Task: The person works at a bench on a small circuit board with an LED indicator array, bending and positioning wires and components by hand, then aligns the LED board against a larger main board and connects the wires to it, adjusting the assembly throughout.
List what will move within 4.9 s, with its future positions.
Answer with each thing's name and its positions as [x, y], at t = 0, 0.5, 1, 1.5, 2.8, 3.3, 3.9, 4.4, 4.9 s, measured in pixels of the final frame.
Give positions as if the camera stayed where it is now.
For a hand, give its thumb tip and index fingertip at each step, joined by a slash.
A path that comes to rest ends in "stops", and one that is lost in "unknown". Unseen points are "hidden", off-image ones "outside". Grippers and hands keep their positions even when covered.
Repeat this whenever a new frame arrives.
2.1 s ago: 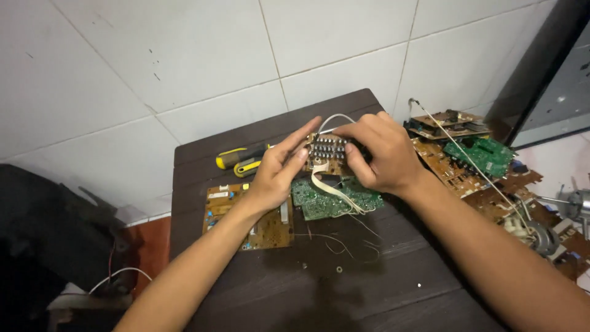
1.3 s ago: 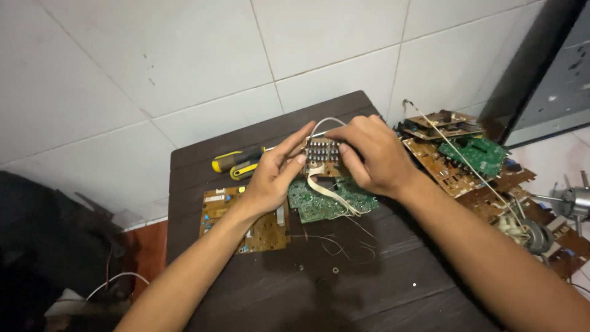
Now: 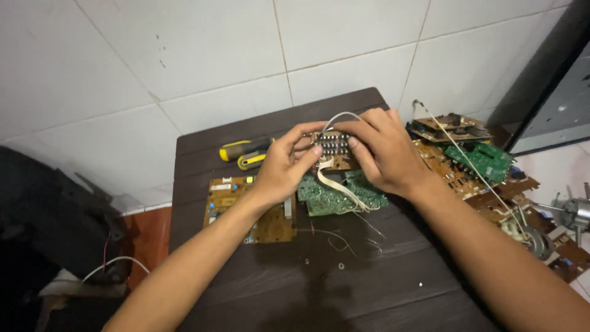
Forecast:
left hand: [318, 149]/[326, 123] [324, 149]/[328, 132] [332, 158]/[324, 125] [332, 161]/[326, 133] [331, 160]/[325, 136] [330, 156]/[324, 130] [331, 162]/[321, 133] stops
right hand: [350, 139]/[338, 128] [342, 151]/[335, 129] [335, 149]/[336, 125] [335, 149]/[336, 131] [336, 149]/[336, 133] [337, 151]/[336, 128] [339, 149]/[337, 148] [336, 149]/[335, 146] [331, 150]/[334, 147]

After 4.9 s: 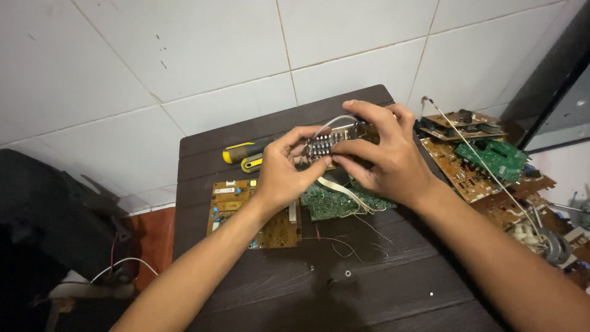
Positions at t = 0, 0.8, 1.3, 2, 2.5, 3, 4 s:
small brown circuit board with switch array, LEDs and wires: [332, 143] [345, 138] [344, 137] [337, 136] [344, 130] [341, 122] [332, 128]
left hand: [331, 161]/[326, 131] [341, 175]/[336, 118] [341, 175]/[336, 120] [325, 151]/[326, 118] [316, 147]/[316, 120] [317, 138]/[314, 122] [322, 132]/[322, 123]
right hand: [335, 150]/[338, 148] [329, 152]/[333, 151] [331, 152]/[335, 153] [342, 141]/[345, 131] [344, 136]/[358, 103] [345, 129]/[363, 88] [346, 142]/[341, 112]

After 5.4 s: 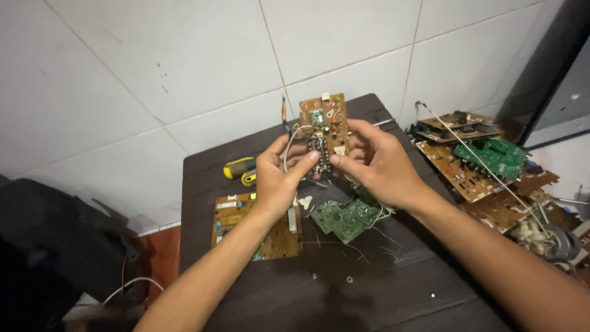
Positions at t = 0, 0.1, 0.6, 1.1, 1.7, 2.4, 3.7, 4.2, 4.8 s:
small brown circuit board with switch array, LEDs and wires: [324, 131] [324, 130] [328, 132] [326, 136] [330, 139] [326, 142] [329, 145] stops
left hand: [317, 155]/[307, 138] [318, 153]/[311, 142] [322, 157]/[318, 155] [320, 158]/[316, 147] [321, 158]/[316, 145] [318, 157]/[313, 144] [321, 161]/[316, 151] [326, 166]/[320, 154] [326, 166]/[321, 153]
right hand: [336, 161]/[336, 122] [338, 155]/[334, 117] [339, 154]/[337, 127] [338, 153]/[335, 134] [344, 143]/[335, 142] [346, 147]/[334, 156] [344, 145]/[341, 162] [335, 151]/[343, 168] [338, 152]/[341, 166]

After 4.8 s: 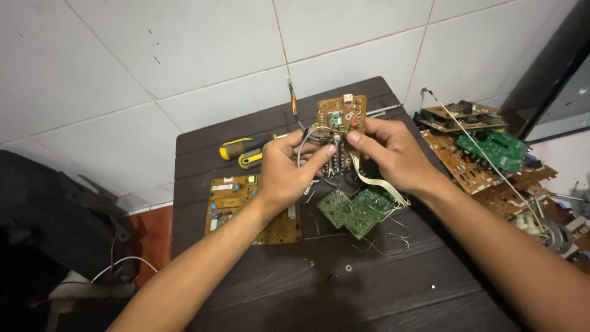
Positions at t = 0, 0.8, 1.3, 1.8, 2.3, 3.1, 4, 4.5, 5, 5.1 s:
right hand: [346, 135]/[348, 150] [348, 139]/[346, 145] [346, 140]/[349, 149] [346, 139]/[349, 146] [359, 128]/[353, 147] [358, 123]/[361, 149] [355, 131]/[351, 146] [361, 125]/[357, 146] [358, 128]/[357, 146] [355, 130]/[353, 145]

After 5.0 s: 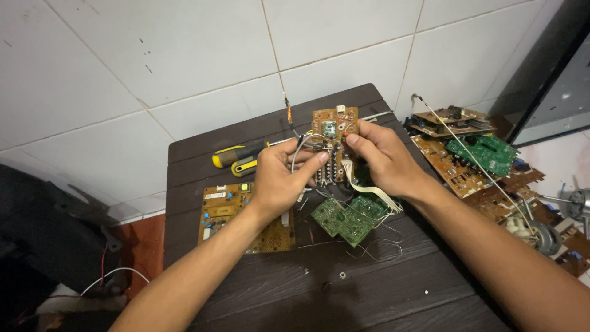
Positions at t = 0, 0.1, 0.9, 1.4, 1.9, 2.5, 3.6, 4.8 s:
small brown circuit board with switch array, LEDs and wires: [335, 141] [334, 141] [327, 137] [328, 135] [327, 135] [328, 136] [320, 132] [314, 128]
left hand: [323, 156]/[319, 148] [323, 156]/[319, 147] [318, 151]/[313, 140] [319, 152]/[314, 141] [318, 150]/[313, 138] [320, 152]/[313, 138] [314, 148]/[309, 137] [308, 144]/[303, 134]
right hand: [348, 137]/[348, 154] [346, 139]/[344, 154] [347, 139]/[357, 105] [343, 131]/[342, 125] [347, 129]/[344, 122] [350, 129]/[346, 124] [350, 143]/[345, 137] [345, 145]/[351, 137]

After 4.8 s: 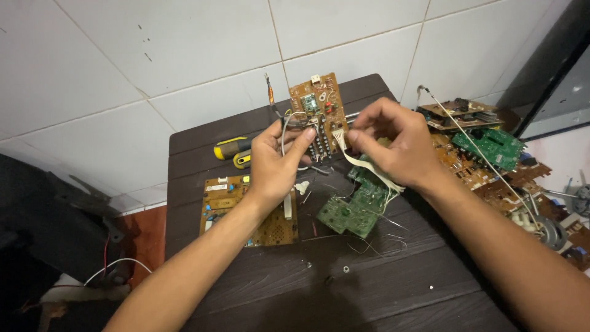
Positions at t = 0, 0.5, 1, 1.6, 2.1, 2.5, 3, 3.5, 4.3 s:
small brown circuit board with switch array, LEDs and wires: [319, 115] [321, 117] [328, 124] [321, 121] [324, 119] [325, 120] [324, 119] [327, 123] [320, 123]
left hand: [313, 132]/[307, 122] [330, 144]/[312, 122] [333, 145]/[322, 132] [328, 142]/[315, 132] [332, 143]/[318, 138] [331, 144]/[311, 145] [333, 144]/[311, 144] [334, 145]/[321, 135] [331, 149]/[313, 123]
right hand: [350, 133]/[357, 125] [343, 154]/[346, 147] [340, 149]/[344, 148] [342, 141]/[340, 141] [335, 140]/[337, 148] [340, 142]/[345, 149] [345, 145]/[343, 150] [345, 149]/[345, 149] [344, 131]/[344, 118]

